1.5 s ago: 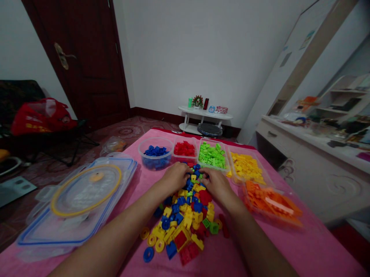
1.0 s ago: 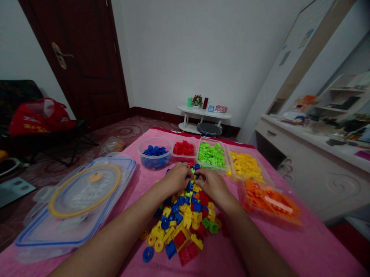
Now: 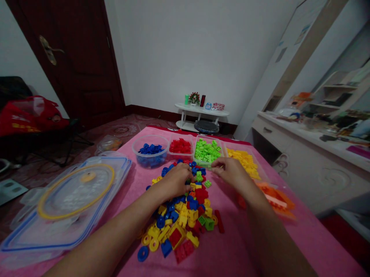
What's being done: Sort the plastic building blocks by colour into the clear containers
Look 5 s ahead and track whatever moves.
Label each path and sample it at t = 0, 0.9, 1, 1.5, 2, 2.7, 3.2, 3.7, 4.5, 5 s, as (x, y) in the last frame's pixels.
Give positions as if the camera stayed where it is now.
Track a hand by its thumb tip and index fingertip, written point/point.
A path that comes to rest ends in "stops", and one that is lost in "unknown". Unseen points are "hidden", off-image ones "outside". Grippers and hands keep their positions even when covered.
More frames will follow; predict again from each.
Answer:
few small yellow blocks: hidden (191, 166) (191, 165) (213, 160) hidden hidden hidden hidden hidden hidden
small green block: hidden hidden hidden (209, 184) (209, 184) (200, 180) (220, 157) hidden hidden hidden
left hand: (193, 189)/(195, 183) (194, 166)/(188, 164) (194, 165)/(190, 165) (199, 166)/(196, 169) (194, 174)/(197, 173) (188, 177)/(190, 174) (188, 182)/(189, 179) (193, 176)/(192, 177) (188, 174)/(190, 168) (186, 172)/(188, 168)
right hand: (216, 169)/(212, 168) (193, 176)/(188, 160) (193, 174)/(189, 161) (214, 163)/(213, 157) (225, 165)/(223, 163) (203, 183)/(195, 175) (214, 162)/(215, 150) (193, 180)/(190, 173) (200, 175)/(199, 171) (201, 170)/(197, 166)

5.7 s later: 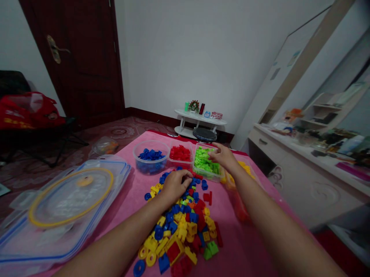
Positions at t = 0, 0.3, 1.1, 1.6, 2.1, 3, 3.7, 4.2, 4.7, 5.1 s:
handful of red blocks: hidden hidden hidden hidden hidden (208, 196) (196, 183) (190, 185) hidden hidden
left hand: (191, 180)/(193, 179) (190, 181)/(193, 182) (190, 181)/(193, 183) (190, 181)/(194, 181) (189, 176)/(194, 177) (198, 199)/(200, 195) (195, 171)/(200, 178) (197, 173)/(201, 175) (197, 140)/(194, 136) (190, 183)/(190, 180)
right hand: (209, 153)/(212, 144) (216, 165)/(215, 158) (204, 161)/(199, 154) (200, 181)/(197, 179) (194, 192)/(188, 188) (212, 195)/(208, 192) (198, 181)/(195, 176) (202, 173)/(201, 167) (215, 168)/(211, 167) (197, 188)/(191, 178)

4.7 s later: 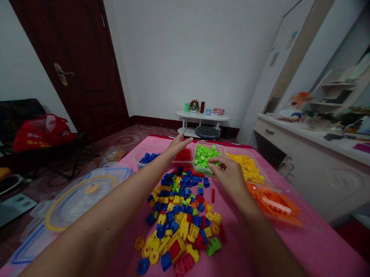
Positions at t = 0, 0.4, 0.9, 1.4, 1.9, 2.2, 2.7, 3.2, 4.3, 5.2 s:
handful of blue blocks: hidden hidden (197, 185) (200, 179) (197, 173) (194, 181) hidden hidden hidden hidden
left hand: (193, 138)/(190, 135) (190, 181)/(191, 178) (184, 187)/(189, 178) (190, 186)/(195, 177) (193, 169)/(200, 170) (191, 164)/(199, 174) (162, 140)/(166, 141) (177, 173)/(181, 172) (173, 148)/(173, 154) (173, 195)/(177, 187)
right hand: (211, 164)/(208, 163) (198, 186)/(191, 176) (201, 187)/(195, 179) (204, 178)/(200, 177) (206, 170)/(199, 166) (201, 172)/(191, 164) (200, 169)/(192, 165) (199, 183)/(191, 181) (125, 268)/(123, 260) (193, 184)/(191, 180)

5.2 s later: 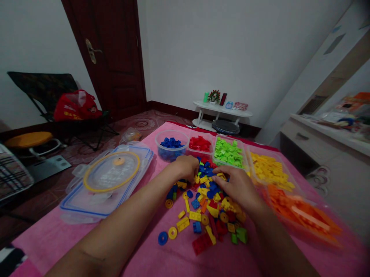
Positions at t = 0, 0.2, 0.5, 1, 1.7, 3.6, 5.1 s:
handful of yellow blocks: hidden (220, 182) (217, 169) (283, 170) hidden hidden hidden
left hand: (192, 183)/(196, 176) (194, 183)/(196, 178) (214, 171)/(207, 174) (220, 176)/(217, 177) (217, 189)/(219, 188) (219, 155)/(222, 160) (205, 164)/(203, 166)
right hand: (215, 176)/(212, 172) (215, 182)/(210, 177) (212, 175)/(206, 159) (275, 165)/(276, 163) (243, 173)/(240, 166) (225, 163)/(224, 154) (206, 188)/(201, 177)

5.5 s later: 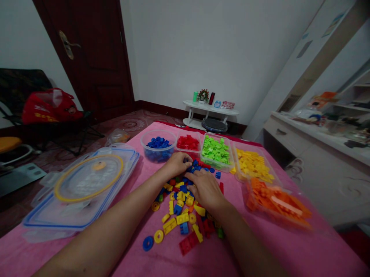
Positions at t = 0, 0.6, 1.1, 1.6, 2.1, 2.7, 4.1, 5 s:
handful of blue blocks: hidden (203, 169) (199, 169) (195, 159) (194, 162) (154, 129) hidden hidden
left hand: (192, 164)/(193, 163) (195, 172)/(196, 171) (204, 157)/(210, 161) (196, 151)/(203, 153) (194, 153)/(199, 155) (160, 127)/(160, 124) (194, 175)/(192, 176) (193, 161)/(196, 164)
right hand: (189, 187)/(185, 177) (206, 173)/(204, 166) (206, 163)/(206, 153) (205, 167)/(201, 163) (212, 169)/(208, 165) (220, 173)/(216, 171) (215, 175)/(205, 176) (208, 171)/(201, 165)

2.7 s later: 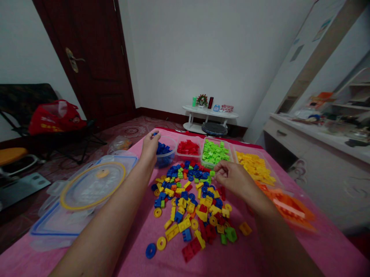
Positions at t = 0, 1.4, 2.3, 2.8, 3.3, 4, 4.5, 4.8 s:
few red blocks: hidden hidden hidden hidden (196, 188) (202, 169) (188, 143) hidden
left hand: (160, 134)/(160, 130) (195, 179)/(193, 181) (194, 165)/(196, 168) (183, 180)/(187, 176) (190, 176)/(188, 174) (201, 156)/(208, 166) (193, 136)/(196, 142) (200, 139)/(200, 138)
right hand: (220, 177)/(216, 175) (216, 179)/(206, 180) (208, 175)/(202, 170) (200, 181)/(196, 180) (197, 191)/(196, 189) (206, 167)/(202, 157) (221, 157)/(218, 154) (224, 157)/(219, 154)

